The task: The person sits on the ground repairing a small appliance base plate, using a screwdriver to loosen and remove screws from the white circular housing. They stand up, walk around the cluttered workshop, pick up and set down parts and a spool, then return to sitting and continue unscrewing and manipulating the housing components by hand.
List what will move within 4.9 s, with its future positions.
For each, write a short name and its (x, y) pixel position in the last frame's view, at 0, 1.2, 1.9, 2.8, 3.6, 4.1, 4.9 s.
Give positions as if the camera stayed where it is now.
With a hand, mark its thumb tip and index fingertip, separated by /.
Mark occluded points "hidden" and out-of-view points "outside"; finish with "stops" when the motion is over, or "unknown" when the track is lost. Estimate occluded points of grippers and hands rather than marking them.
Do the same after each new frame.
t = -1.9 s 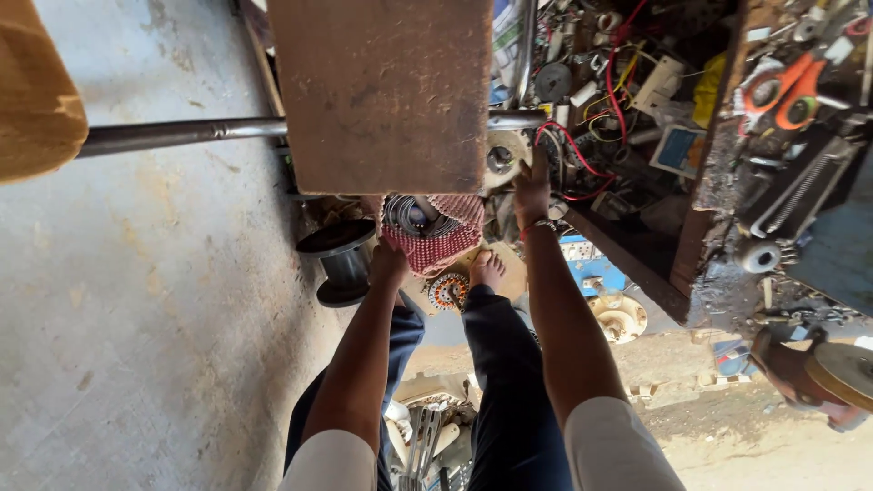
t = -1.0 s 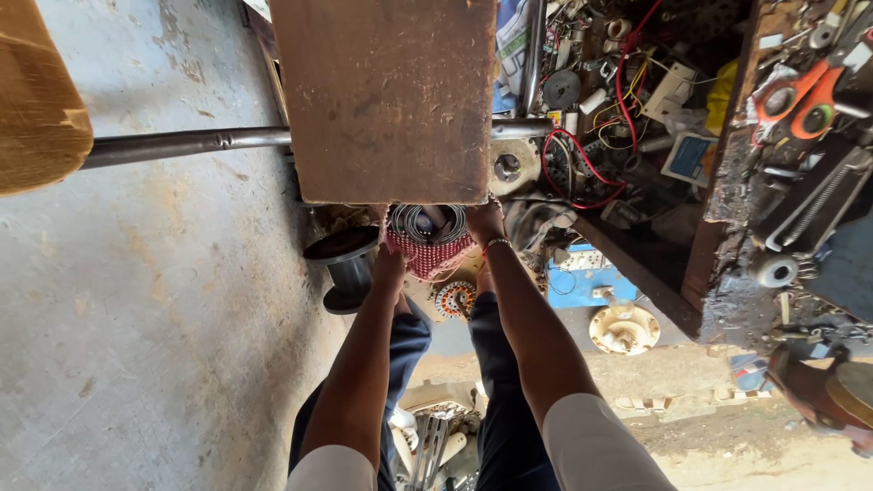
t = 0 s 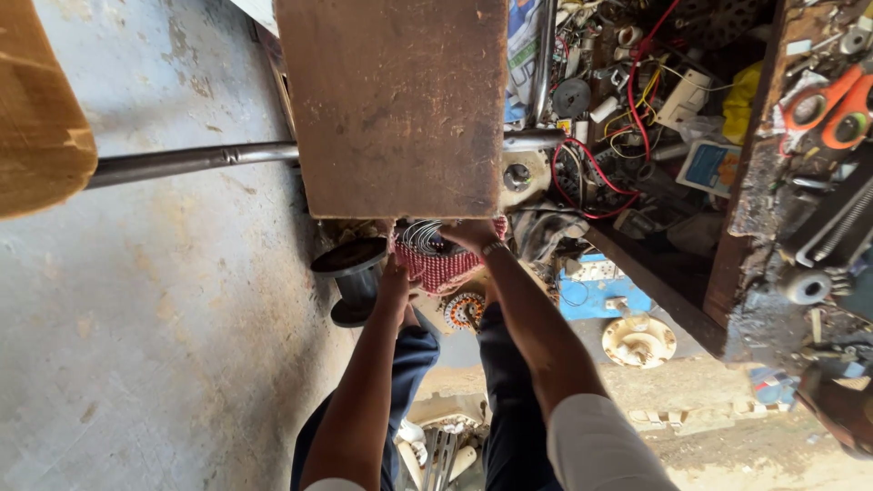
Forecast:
red and white checked bag: (439, 265) (436, 263) (429, 262) (436, 260) (458, 254) stops
flat silver metal bar: hidden (517, 295) (497, 239) (466, 224) (444, 234) (434, 239) (435, 242)
right hand: (420, 219)/(434, 198) (479, 263)/(488, 247) (455, 221)/(459, 212) (464, 228)/(499, 220) (400, 261)/(403, 252) (401, 258)/(409, 254) (390, 257)/(394, 247)

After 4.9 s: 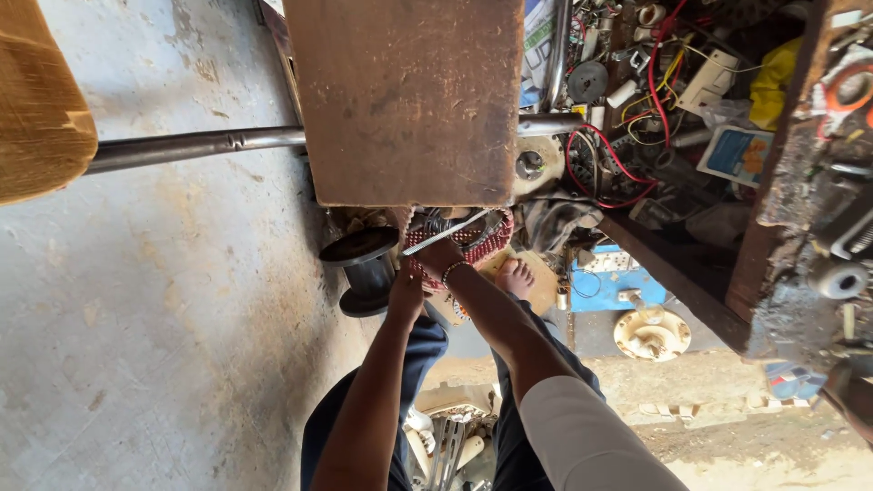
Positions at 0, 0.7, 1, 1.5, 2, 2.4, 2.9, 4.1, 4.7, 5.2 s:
red and white checked bag: (471, 243) (455, 217) stops
green-handled screwdriver: hidden (521, 247) (571, 262) (584, 287) (519, 349) (539, 329) (511, 290) hidden hidden (707, 273)
flat silver metal bar: (445, 232) (438, 250) stops
left hand: (423, 258)/(414, 236) (468, 288)/(466, 258) (566, 356)/(581, 301) (685, 431)/(693, 381) (488, 415)/(483, 408) (448, 424)/(431, 428) (326, 473)/(324, 475) (343, 448)/(342, 438) (308, 400)/(307, 386) (319, 404)/(319, 390)
right hand: (400, 247)/(403, 237) (599, 305)/(606, 293) (711, 377)/(714, 362) (777, 445)/(772, 428) (637, 490)/(622, 460) (630, 458)/(622, 441) (546, 370)/(545, 363) outside/(710, 480) outside outside

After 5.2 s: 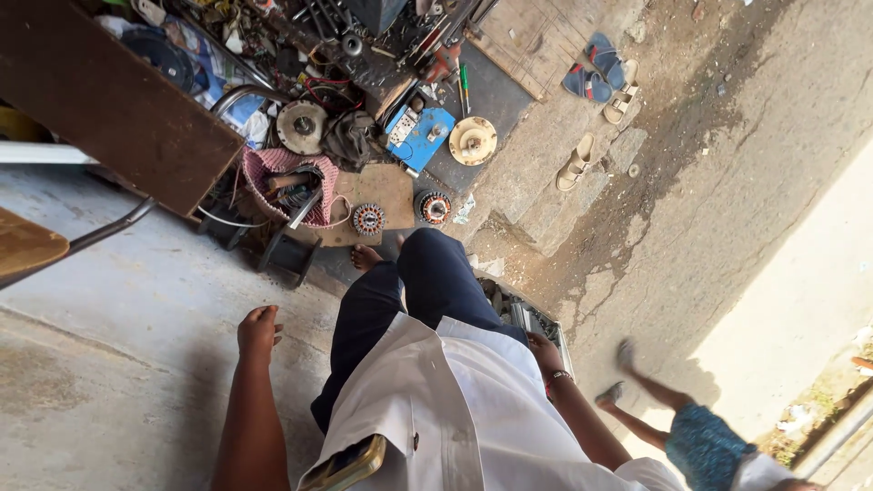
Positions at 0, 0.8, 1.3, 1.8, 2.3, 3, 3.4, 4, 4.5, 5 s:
left hand: (275, 304)/(277, 305) (335, 255)/(326, 258) (380, 211)/(370, 213) (418, 201)/(407, 204) (478, 170)/(465, 175) (519, 178)/(510, 188) (581, 207)/(577, 214) (619, 186)/(607, 191) (650, 192)/(660, 191) (611, 232)/(612, 232)
right hand: (519, 334)/(517, 328) (581, 269)/(574, 262) (590, 286)/(583, 278) (611, 295)/(606, 285) (650, 246)/(645, 236) (714, 90)/(701, 91) outside/(703, 1) (702, 12)/(689, 23) (724, 1)/(737, 24) (677, 3)/(688, 29)

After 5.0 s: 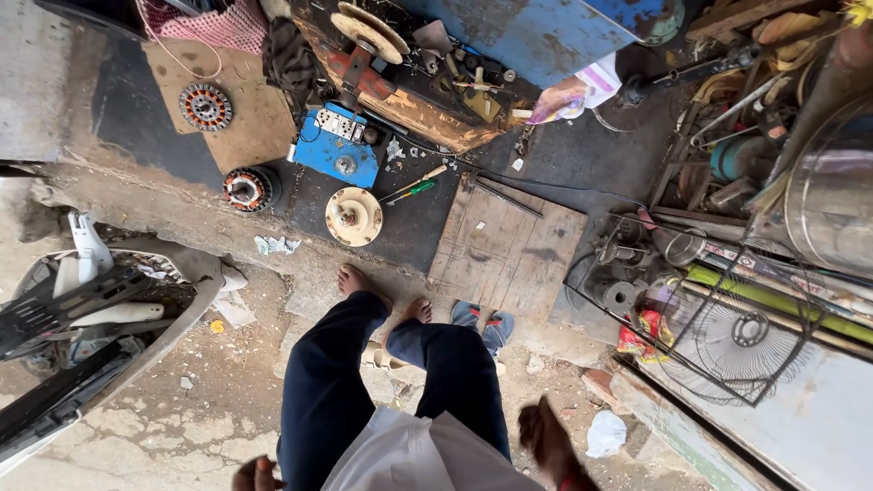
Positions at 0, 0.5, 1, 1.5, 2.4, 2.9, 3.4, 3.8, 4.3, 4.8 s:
green-handled screwdriver: (413, 191) (413, 191) (413, 191) (413, 191) (413, 191) (398, 187) (392, 192) (400, 190) (411, 186) (411, 186)
left hand: (262, 442)/(267, 444) (304, 319)/(302, 313) (326, 282)/(314, 271) (246, 289)/(230, 284) (283, 329)/(263, 334) (323, 258)/(305, 256) (350, 223)/(333, 228) (349, 225)/(341, 227) (347, 231)/(335, 229) (341, 231)/(330, 231)
right hand: (543, 391)/(523, 415) (439, 216)/(443, 229) (444, 198)/(448, 215) (447, 199)/(452, 216) (430, 201)/(429, 213) (405, 186)/(402, 187) (384, 189)/(380, 185) (360, 189)/(361, 185) (367, 212)/(367, 204) (367, 232)/(367, 225)

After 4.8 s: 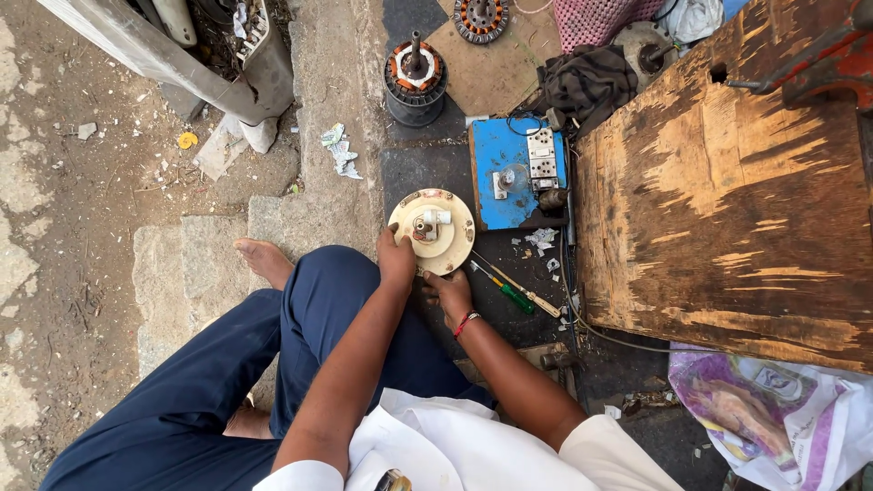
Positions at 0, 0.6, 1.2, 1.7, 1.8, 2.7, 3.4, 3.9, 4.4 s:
left hand: (407, 232)/(398, 219) (421, 236)/(414, 219) (422, 239)/(415, 221) (423, 241)/(414, 220) (423, 243)/(414, 221) (416, 235)/(406, 220) (415, 239)/(403, 216) stops
right hand: (421, 267)/(428, 264) (452, 254)/(468, 234) (438, 241)/(431, 200) (430, 245)/(431, 209) (429, 244)/(431, 208) (428, 230)/(431, 209) (423, 225)/(426, 210) (431, 243)/(437, 213) (520, 363)/(519, 354)

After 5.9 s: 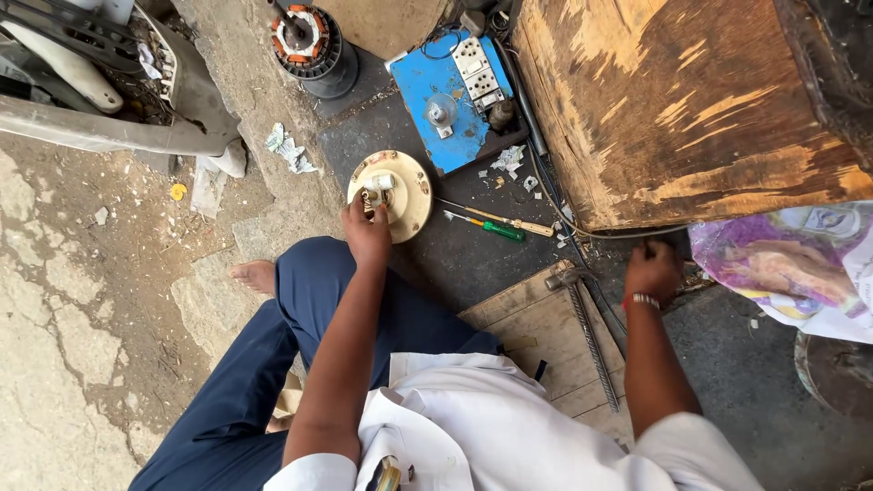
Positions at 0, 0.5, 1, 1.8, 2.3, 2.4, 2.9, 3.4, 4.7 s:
right hand: (638, 237)/(649, 237) (508, 254)/(504, 246) (420, 228)/(417, 220) (403, 223)/(399, 215) (394, 221)/(393, 215) (391, 217)/(390, 212) (379, 207)/(376, 203) (377, 204)/(375, 204) (385, 203)/(384, 197)

